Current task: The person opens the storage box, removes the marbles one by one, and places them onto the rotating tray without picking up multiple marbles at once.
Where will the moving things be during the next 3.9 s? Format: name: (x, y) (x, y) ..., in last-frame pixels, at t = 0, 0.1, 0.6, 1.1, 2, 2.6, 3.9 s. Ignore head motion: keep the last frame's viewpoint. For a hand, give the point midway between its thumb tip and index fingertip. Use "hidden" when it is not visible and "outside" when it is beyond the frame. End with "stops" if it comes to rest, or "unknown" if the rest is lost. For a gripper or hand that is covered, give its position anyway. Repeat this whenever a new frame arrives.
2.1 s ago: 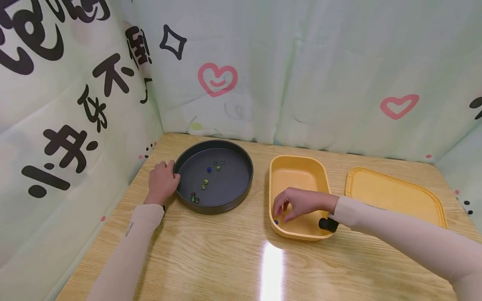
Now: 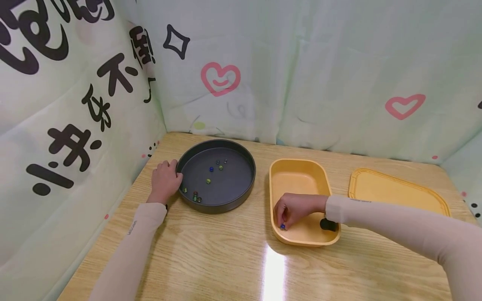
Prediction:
blue glass marble: (282, 226) (283, 226) (283, 214) (275, 186) (223, 163) hidden (222, 179)
right hand: (287, 226) (287, 225) (288, 214) (280, 187) (231, 164) (226, 177) unknown

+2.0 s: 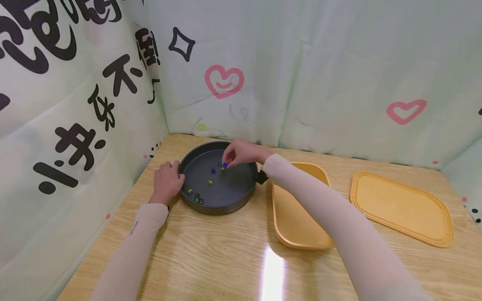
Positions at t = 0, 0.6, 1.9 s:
blue glass marble: (225, 165) hidden (224, 181)
right hand: (233, 166) (228, 178) unknown

